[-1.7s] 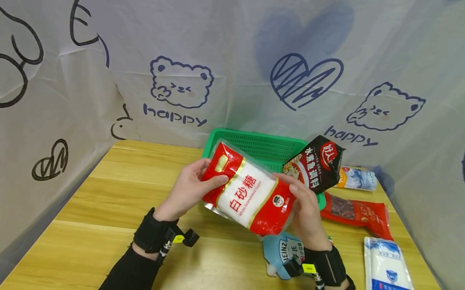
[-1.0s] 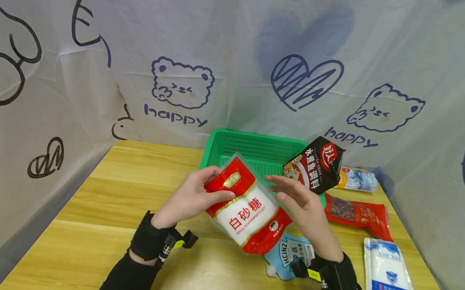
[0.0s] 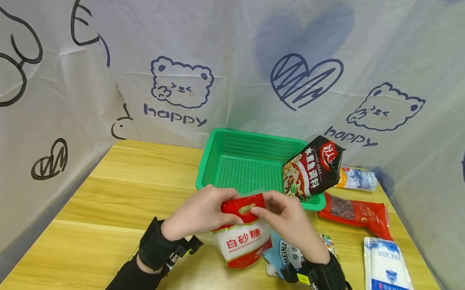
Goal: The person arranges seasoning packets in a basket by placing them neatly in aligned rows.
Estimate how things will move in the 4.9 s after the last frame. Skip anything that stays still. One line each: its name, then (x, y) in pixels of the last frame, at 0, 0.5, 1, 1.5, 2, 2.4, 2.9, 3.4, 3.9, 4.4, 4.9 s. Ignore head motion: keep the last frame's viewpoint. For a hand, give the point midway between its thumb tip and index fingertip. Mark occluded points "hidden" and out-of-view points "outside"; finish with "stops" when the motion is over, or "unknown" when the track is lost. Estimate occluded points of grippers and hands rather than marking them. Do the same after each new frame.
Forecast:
red and white sugar pouch: (243, 231) (240, 231) (240, 217) (246, 201) (251, 195) (249, 198) (249, 213) (251, 216) (254, 211) (259, 191) (277, 160)
left hand: (240, 214) (239, 208) (231, 186) (239, 195) (242, 203) (239, 206) (238, 217) (240, 221) (242, 211) (237, 183) (212, 163)
right hand: (251, 204) (253, 208) (263, 199) (272, 187) (280, 180) (284, 179) (273, 187) (268, 194) (269, 192) (280, 173) (297, 146)

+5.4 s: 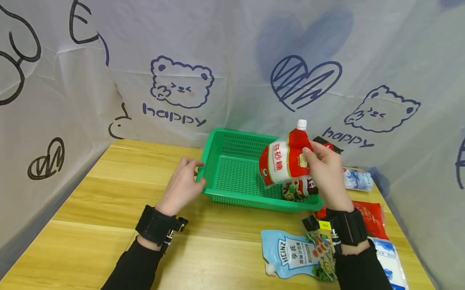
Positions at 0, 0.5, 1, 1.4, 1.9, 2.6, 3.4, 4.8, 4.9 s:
red dried chili pouch: (369, 217) (369, 217) (369, 217) (369, 217) (369, 217) (369, 217) (344, 214) (361, 212) (364, 211)
right hand: (299, 142) (296, 148) (298, 149) (293, 149) (310, 150) (340, 189) (334, 210) (350, 203) (354, 203)

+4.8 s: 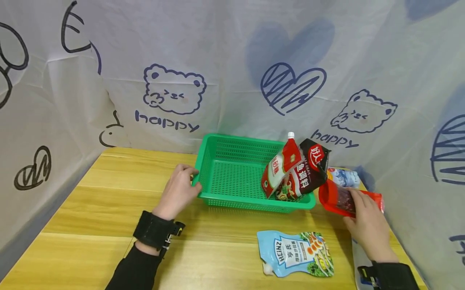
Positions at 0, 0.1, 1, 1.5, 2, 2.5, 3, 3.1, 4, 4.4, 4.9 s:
red dried chili pouch: (349, 201) (351, 199) (343, 192) (294, 192) (269, 189) (257, 182) (258, 181) (257, 181) (250, 185) (248, 177) (251, 169)
left hand: (199, 176) (199, 176) (199, 176) (199, 176) (199, 176) (199, 174) (211, 162) (215, 164) (228, 182) (223, 175) (222, 172)
right hand: (340, 200) (343, 200) (334, 191) (287, 189) (262, 187) (251, 180) (251, 180) (250, 180) (243, 184) (259, 177) (290, 165)

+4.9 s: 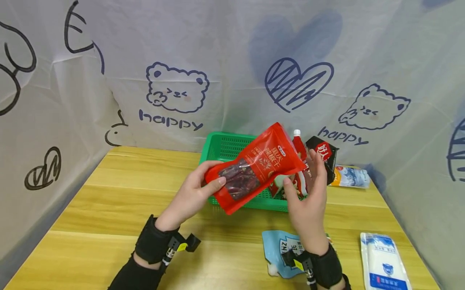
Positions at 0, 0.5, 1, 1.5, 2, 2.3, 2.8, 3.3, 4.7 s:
red dried chili pouch: (255, 168) (260, 173) (259, 188) (257, 188) (263, 177) (272, 163) (269, 156) (266, 162) (263, 162)
left hand: (225, 171) (228, 175) (230, 178) (226, 171) (216, 163) (208, 164) (202, 170) stops
right hand: (295, 163) (291, 165) (285, 172) (283, 174) (290, 166) (295, 153) (282, 141) (271, 144) (266, 149)

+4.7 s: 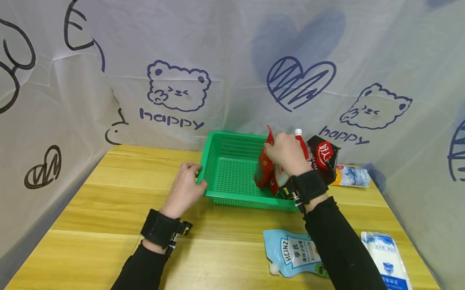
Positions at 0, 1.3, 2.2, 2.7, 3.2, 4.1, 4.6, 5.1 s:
light blue Heinz pouch: (296, 252) (296, 252) (302, 253) (302, 254) (302, 254) (282, 230) (259, 208) (240, 196)
right hand: (268, 149) (303, 192) (298, 237) (297, 241) (299, 244) (288, 223) (267, 203) (249, 192)

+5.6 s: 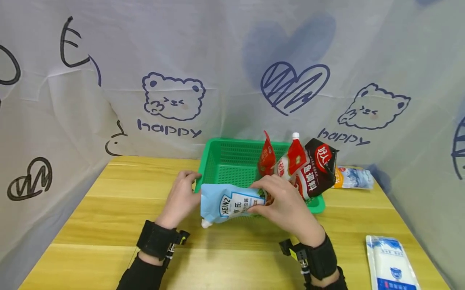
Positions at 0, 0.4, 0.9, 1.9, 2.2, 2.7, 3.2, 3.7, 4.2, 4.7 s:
light blue Heinz pouch: (235, 203) (236, 203) (238, 198) (238, 199) (240, 205) (240, 212) (241, 207) (244, 195) (246, 187) (243, 190)
left hand: (203, 179) (205, 167) (224, 180) (226, 195) (228, 202) (231, 204) (229, 195) (231, 189) (236, 194) (234, 196)
right hand: (246, 198) (247, 198) (251, 195) (245, 192) (241, 195) (239, 201) (245, 195) (254, 183) (259, 178) (261, 175)

